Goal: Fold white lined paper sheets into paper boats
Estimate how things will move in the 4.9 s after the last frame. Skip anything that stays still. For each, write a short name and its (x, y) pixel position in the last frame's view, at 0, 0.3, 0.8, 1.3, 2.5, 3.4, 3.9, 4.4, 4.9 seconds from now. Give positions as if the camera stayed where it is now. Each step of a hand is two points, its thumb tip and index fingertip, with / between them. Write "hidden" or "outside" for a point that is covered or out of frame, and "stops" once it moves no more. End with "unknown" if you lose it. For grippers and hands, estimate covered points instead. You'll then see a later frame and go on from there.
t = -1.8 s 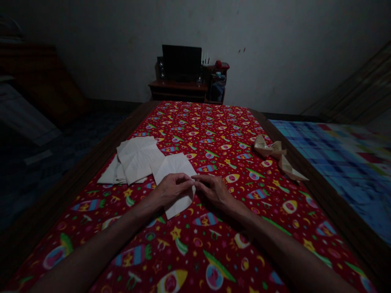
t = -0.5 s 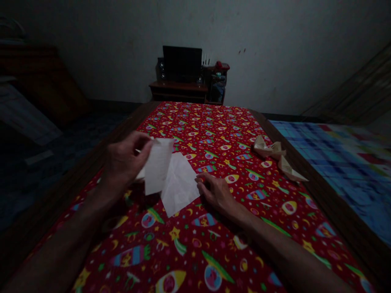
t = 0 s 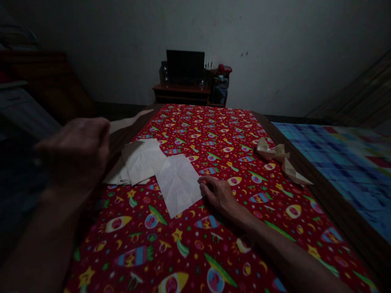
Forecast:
white lined paper sheet: (180, 184) (189, 183) (206, 197) (208, 203) (204, 190) stops
white lined paper sheet: (125, 123) (143, 153) (140, 162) stops
left hand: (115, 145)/(119, 135) (153, 165)/(154, 165) (181, 201)/(201, 190) (195, 216)/(207, 204) (186, 191)/(186, 176) (206, 213)/(214, 200) (206, 214)/(214, 200) (203, 217)/(212, 200) (184, 212)/(193, 197)
right hand: (204, 185)/(198, 181) (215, 186)/(208, 184) (232, 200)/(228, 200) (245, 221)/(236, 205) (224, 196)/(228, 204) (223, 195)/(226, 203) (226, 194)/(224, 192) (214, 233)/(211, 202) (220, 222)/(219, 203)

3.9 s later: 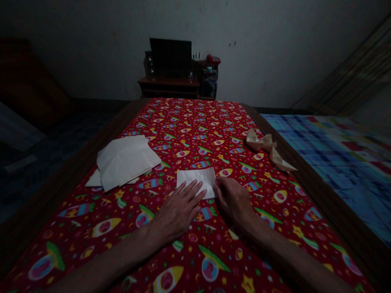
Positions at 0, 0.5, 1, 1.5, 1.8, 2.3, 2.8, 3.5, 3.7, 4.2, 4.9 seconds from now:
white lined paper sheet: (197, 182) (198, 182) (197, 185) (198, 183) (196, 186) (198, 197) (199, 193) (197, 189) stops
left hand: (199, 207)/(207, 193) (197, 210)/(205, 194) (177, 207)/(186, 193) (185, 202)/(193, 186) (177, 191)/(192, 182) (181, 206)/(192, 204) (186, 208)/(193, 205) (188, 189)/(182, 185) (197, 201)/(203, 189) (199, 212)/(209, 197) (198, 213)/(207, 198)
right hand: (218, 187)/(217, 184) (207, 225)/(204, 195) (213, 214)/(211, 196) (198, 202)/(190, 195) (200, 204)/(195, 199) (213, 211)/(206, 206) (219, 207)/(213, 208) (214, 191)/(217, 199) (214, 192)/(217, 200) (214, 190)/(217, 200) (209, 226)/(204, 200)

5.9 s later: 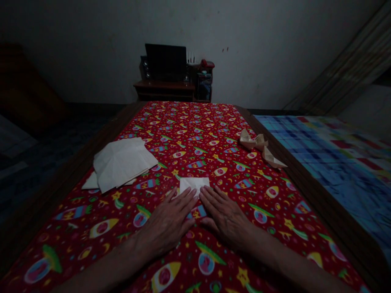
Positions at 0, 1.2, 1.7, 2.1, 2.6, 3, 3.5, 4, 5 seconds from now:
white lined paper sheet: (194, 186) (196, 188) (195, 187) (209, 160) (202, 179) stops
left hand: (195, 222)/(200, 200) (183, 193)/(188, 180) (182, 192)/(187, 173) (180, 183)/(173, 160) (191, 195)/(197, 193) (193, 189)/(191, 196) (193, 183)/(189, 188) (193, 186)/(189, 189) (183, 206)/(202, 190)
right hand: (203, 221)/(200, 195) (211, 191)/(210, 189) (207, 195)/(212, 196) (228, 167)/(226, 170) (207, 194)/(206, 195) (209, 193)/(208, 196) (209, 189)/(210, 192) (210, 193)/(205, 193) (204, 202)/(205, 194)

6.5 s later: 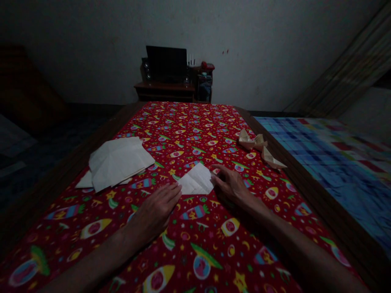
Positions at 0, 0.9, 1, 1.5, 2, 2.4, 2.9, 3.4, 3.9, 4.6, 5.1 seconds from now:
white lined paper sheet: (197, 180) (198, 186) (199, 186) (199, 187) (200, 187) (198, 186) (197, 186) stops
left hand: (167, 206)/(184, 195) (186, 196)/(196, 192) (187, 197)/(197, 192) (186, 199)/(198, 192) (185, 200)/(197, 194) (182, 203)/(196, 195) (181, 204)/(196, 195) (182, 204)/(196, 195) (181, 205)/(199, 198) (183, 206)/(200, 198) (183, 207)/(202, 197)
right hand: (214, 177)/(211, 170) (206, 209)/(197, 208) (211, 210)/(201, 207) (214, 198)/(206, 195) (206, 216)/(199, 212) (207, 206)/(203, 206) (206, 195)/(209, 199) (206, 192)/(209, 196) stops

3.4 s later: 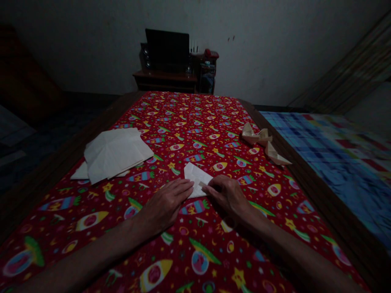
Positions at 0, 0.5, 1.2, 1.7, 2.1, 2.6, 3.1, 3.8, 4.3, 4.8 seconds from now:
left hand: (181, 199)/(195, 190) (180, 199)/(199, 193) (182, 200)/(200, 193) (183, 201)/(202, 192) (183, 205)/(198, 196) (179, 207)/(193, 199) (197, 188)/(193, 186) (195, 185)/(193, 170) (192, 182)/(190, 170) (192, 181)/(188, 168)
right hand: (206, 187)/(209, 191) (205, 187)/(210, 190) (205, 186)/(210, 190) (205, 186)/(210, 190) (204, 202)/(194, 190) (225, 217)/(210, 198) (207, 190)/(214, 190) (211, 186)/(217, 188) (209, 169)/(207, 164) (205, 177)/(207, 169)

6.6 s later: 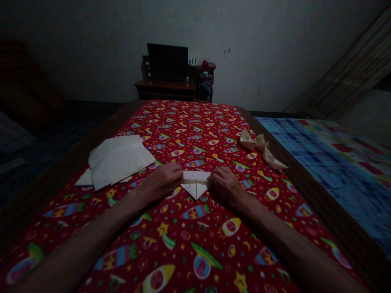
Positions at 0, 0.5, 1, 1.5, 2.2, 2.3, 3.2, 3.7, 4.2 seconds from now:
white lined paper sheet: (196, 182) (196, 183) (196, 179) (197, 183) (196, 183) (197, 183) (200, 173) (198, 181) (197, 178)
left hand: (184, 178)/(180, 182) (175, 186)/(182, 184) (204, 210)/(211, 189) (186, 206)/(190, 182) (184, 182)/(181, 170) (183, 182)/(180, 173) (182, 174)/(183, 176) (184, 186)/(184, 187) (185, 183)/(182, 188)
right hand: (211, 181)/(209, 183) (212, 190)/(208, 187) (212, 192)/(208, 191) (216, 197)/(209, 190) (208, 183)/(214, 176) (208, 184)/(213, 175) (218, 173)/(217, 178) (215, 190)/(211, 188) (213, 181)/(213, 184)

